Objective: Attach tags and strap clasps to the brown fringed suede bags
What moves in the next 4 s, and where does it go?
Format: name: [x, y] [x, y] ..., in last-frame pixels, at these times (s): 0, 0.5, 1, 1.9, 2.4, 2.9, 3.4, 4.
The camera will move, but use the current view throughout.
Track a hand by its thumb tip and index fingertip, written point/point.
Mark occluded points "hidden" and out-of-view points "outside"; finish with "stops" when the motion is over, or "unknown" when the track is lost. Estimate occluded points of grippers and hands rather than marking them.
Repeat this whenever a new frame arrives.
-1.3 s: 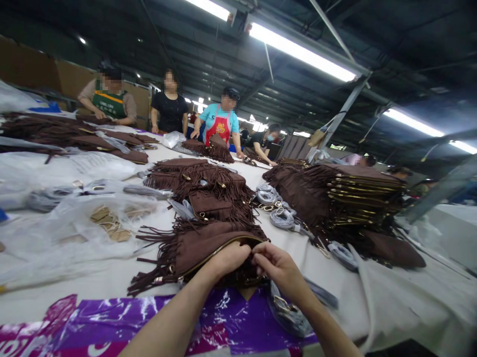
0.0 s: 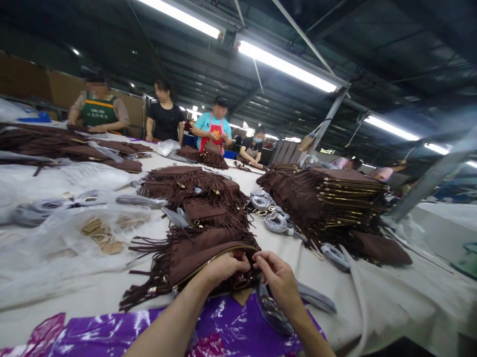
brown fringed suede bag: [206, 257] [206, 258] [207, 255] [208, 255] [209, 256] [208, 257] [209, 259] [212, 268]
coiled strap in gray wrapping: [274, 310] [274, 310] [274, 310] [274, 310] [274, 310] [274, 310] [285, 305] [230, 297]
left hand: [251, 270]/[246, 270] [255, 271]/[252, 273] [247, 265]/[253, 269] [254, 266]/[259, 271] [255, 267]/[253, 276] [255, 268]/[254, 276] [253, 279]/[263, 277] [206, 273]/[207, 281]
right hand: [256, 257]/[254, 259] [250, 254]/[248, 258] [264, 259]/[264, 259] [262, 263]/[261, 266] [261, 264]/[259, 268] [259, 265]/[258, 270] [275, 317]/[274, 294] [240, 297]/[233, 295]

